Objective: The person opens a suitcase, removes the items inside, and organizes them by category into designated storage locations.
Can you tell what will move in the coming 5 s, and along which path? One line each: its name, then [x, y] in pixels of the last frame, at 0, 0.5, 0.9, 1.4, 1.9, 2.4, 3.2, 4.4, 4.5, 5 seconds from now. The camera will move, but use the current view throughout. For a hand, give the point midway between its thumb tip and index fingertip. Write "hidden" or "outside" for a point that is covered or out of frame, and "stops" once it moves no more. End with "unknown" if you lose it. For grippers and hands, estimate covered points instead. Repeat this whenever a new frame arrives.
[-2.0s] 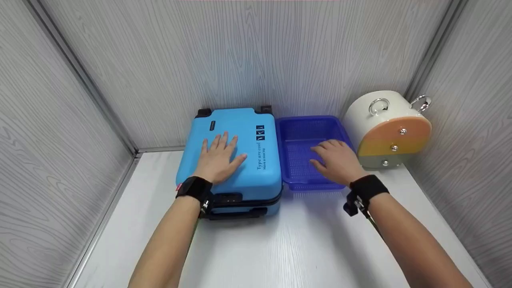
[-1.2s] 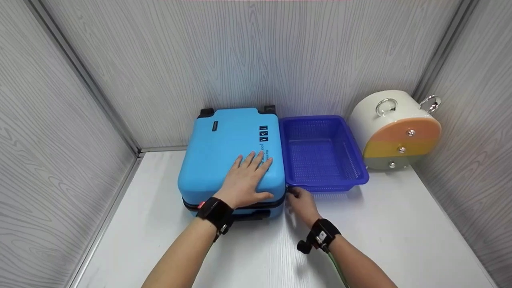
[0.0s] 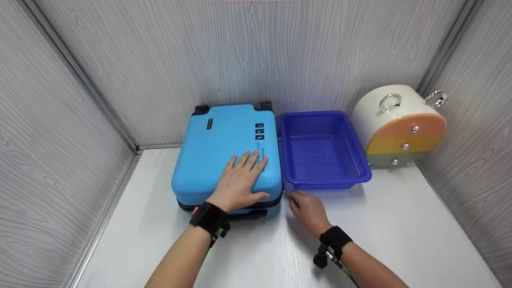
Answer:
right hand: [285, 194] [276, 207] [279, 206] [279, 207] [260, 211] [237, 214] [224, 211] [239, 175] unknown

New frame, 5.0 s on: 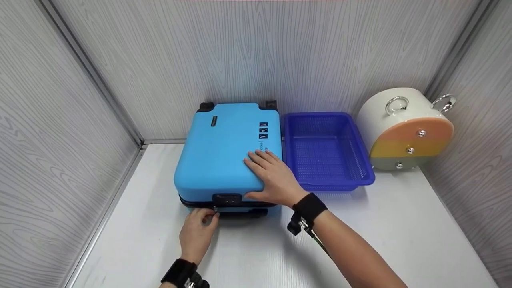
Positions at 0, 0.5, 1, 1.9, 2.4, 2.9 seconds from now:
left hand: [215, 210] [205, 209] [189, 209] [169, 187] [172, 175] [176, 147]

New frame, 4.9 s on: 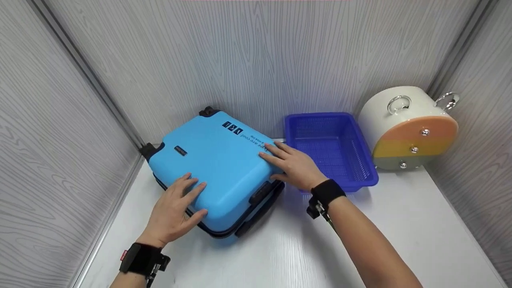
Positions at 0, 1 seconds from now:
left hand: [203, 192] [188, 155]
right hand: [261, 162] [238, 189]

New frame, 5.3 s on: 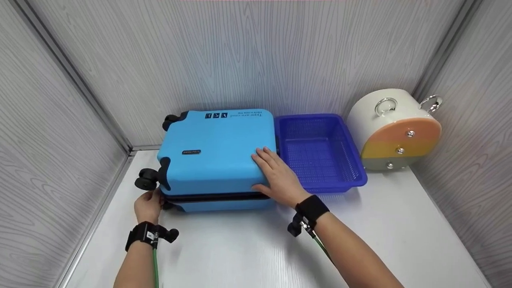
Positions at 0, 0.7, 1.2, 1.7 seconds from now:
left hand: [158, 187] [156, 151] [193, 161] unknown

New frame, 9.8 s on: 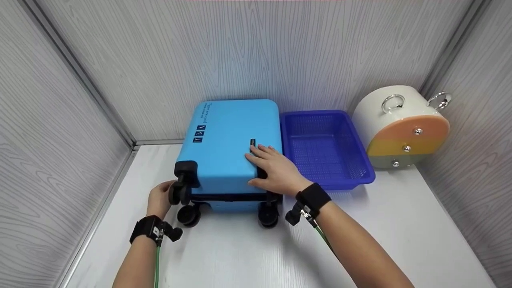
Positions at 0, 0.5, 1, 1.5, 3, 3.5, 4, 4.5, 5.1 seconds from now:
blue hard-shell suitcase: [230, 155] [231, 156] [231, 156] [230, 156] [215, 151] [200, 154] [189, 157] [187, 161] [189, 165]
left hand: [172, 177] [191, 158] unknown
right hand: [244, 164] [244, 164] [265, 150] [278, 153] [262, 186] [266, 193] stops

